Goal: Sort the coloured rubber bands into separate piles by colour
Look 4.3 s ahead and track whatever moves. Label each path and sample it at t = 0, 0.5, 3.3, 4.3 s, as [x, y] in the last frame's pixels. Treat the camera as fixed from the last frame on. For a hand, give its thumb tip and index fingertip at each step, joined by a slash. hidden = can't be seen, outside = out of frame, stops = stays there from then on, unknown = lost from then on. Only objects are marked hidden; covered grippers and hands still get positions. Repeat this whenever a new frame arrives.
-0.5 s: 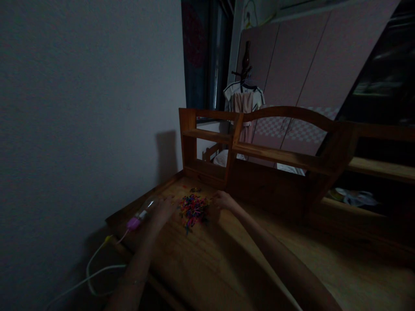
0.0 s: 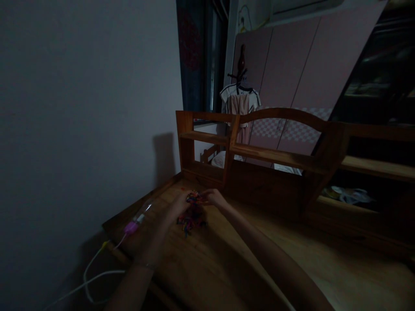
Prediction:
left hand: [192, 203]/[197, 195] [195, 187]/[191, 186] [194, 193]/[190, 200] [197, 190]/[193, 194]
right hand: [199, 194]/[200, 196] [233, 208]/[225, 204] [193, 207]/[194, 203] [209, 206]/[213, 206]

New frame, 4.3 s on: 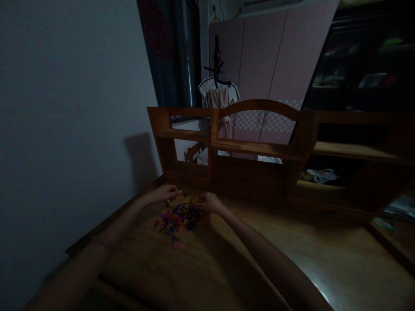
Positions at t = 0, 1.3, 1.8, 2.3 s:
left hand: [182, 192]/[178, 197] [185, 215]/[187, 206] [174, 237]/[181, 205] [181, 207]/[186, 196]
right hand: [196, 206]/[200, 206] [185, 213]/[188, 209] [196, 204]/[192, 196] [200, 202]/[201, 199]

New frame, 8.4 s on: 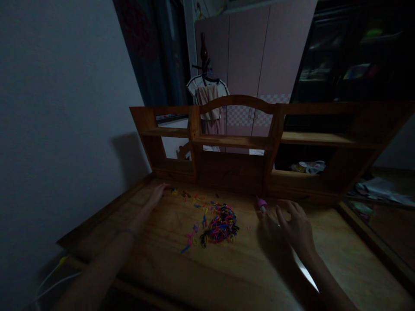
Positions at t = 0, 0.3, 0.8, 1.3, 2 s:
left hand: [172, 182]/[172, 181] [204, 192]/[208, 197] [194, 186]/[193, 187] [207, 202]/[207, 208] unknown

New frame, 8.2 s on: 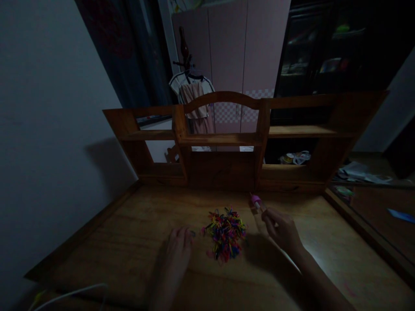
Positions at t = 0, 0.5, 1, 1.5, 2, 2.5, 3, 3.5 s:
pile of coloured rubber bands: [226, 234] [228, 235] [230, 237] [231, 241] [237, 248] stops
left hand: [188, 233]/[192, 231] [211, 229]/[215, 226] [224, 214]/[227, 214] [231, 206]/[234, 204] [239, 227]/[247, 229] [232, 228]/[237, 222] [231, 224]/[238, 226] [216, 230]/[221, 234]
right hand: [266, 217]/[264, 222] [264, 219]/[262, 225] [261, 220]/[258, 226] [262, 220]/[259, 227] [262, 221]/[257, 226] [262, 221]/[259, 226] [261, 221]/[258, 227] [260, 223]/[259, 230]

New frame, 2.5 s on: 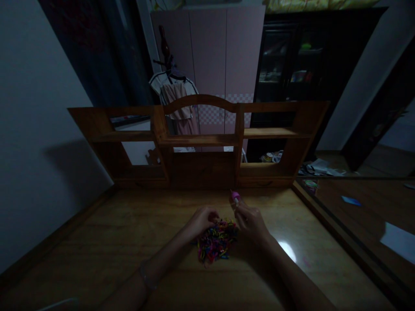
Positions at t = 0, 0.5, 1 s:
left hand: [213, 224]/[218, 218] [212, 220]/[219, 222] [197, 227]/[202, 231]

